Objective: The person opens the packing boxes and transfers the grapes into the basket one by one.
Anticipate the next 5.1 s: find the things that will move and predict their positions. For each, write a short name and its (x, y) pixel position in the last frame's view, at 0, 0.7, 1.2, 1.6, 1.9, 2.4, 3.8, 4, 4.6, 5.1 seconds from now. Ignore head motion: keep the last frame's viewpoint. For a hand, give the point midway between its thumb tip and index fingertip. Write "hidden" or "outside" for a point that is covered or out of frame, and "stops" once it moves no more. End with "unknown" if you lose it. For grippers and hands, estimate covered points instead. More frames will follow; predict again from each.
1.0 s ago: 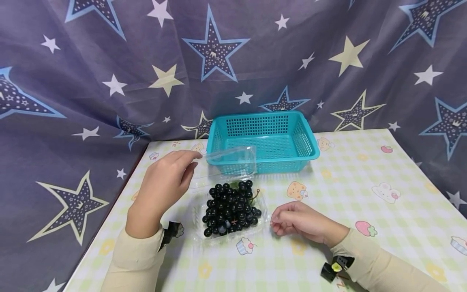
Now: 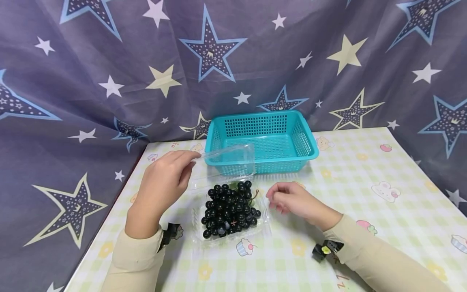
right hand: (265, 199) (252, 189) (252, 192) (253, 195) (253, 196) (254, 196) (246, 193) stops

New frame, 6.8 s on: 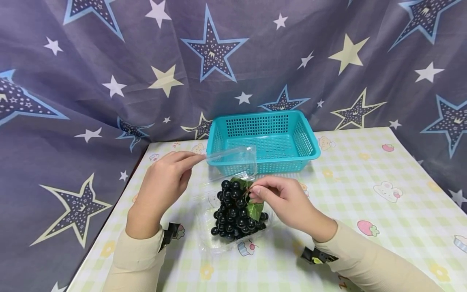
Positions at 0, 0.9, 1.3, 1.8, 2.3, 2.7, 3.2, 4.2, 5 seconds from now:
bunch of black grapes: (238, 209) (243, 204) (244, 202) (245, 200) (247, 193) (249, 186) (253, 181) (264, 166) (274, 154)
right hand: (245, 190) (253, 182) (255, 179) (256, 176) (257, 168) (263, 160) (269, 153) (285, 134) (296, 121)

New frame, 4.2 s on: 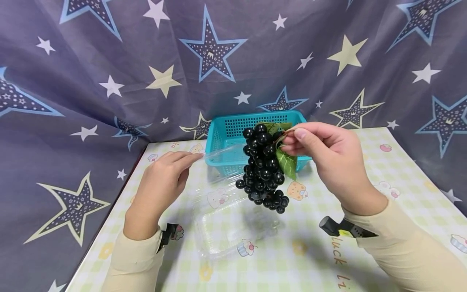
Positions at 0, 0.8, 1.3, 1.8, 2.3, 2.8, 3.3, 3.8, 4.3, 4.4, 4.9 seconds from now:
bunch of black grapes: (264, 166) (274, 155) (279, 148) (281, 138) (283, 134) (284, 129) (282, 121) (283, 115) (279, 117) (279, 118) (273, 124)
right hand: (285, 134) (296, 122) (301, 113) (304, 104) (304, 100) (304, 94) (302, 85) (302, 78) (296, 81) (295, 82) (287, 90)

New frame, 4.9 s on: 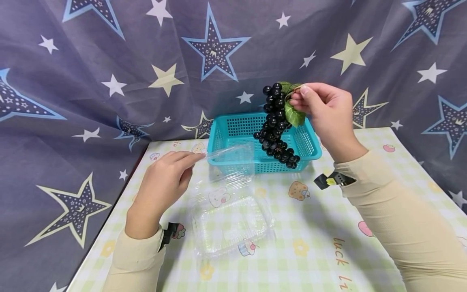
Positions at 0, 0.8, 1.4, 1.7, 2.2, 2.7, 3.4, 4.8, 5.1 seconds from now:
bunch of black grapes: (277, 124) (273, 126) (271, 129) (269, 130) (268, 133) (267, 136) (266, 138) (262, 141) (262, 142)
right hand: (291, 90) (284, 91) (279, 97) (277, 101) (273, 106) (271, 111) (268, 116) (260, 126) (259, 127)

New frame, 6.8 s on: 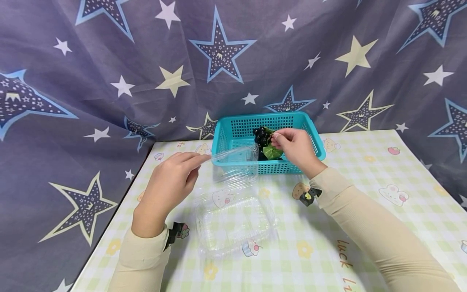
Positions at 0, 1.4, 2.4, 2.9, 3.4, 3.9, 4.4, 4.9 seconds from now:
bunch of black grapes: (269, 145) (275, 147) (278, 148) stops
right hand: (266, 136) (278, 135) (282, 136) (284, 138) (288, 138) (290, 141) (292, 145) (294, 146)

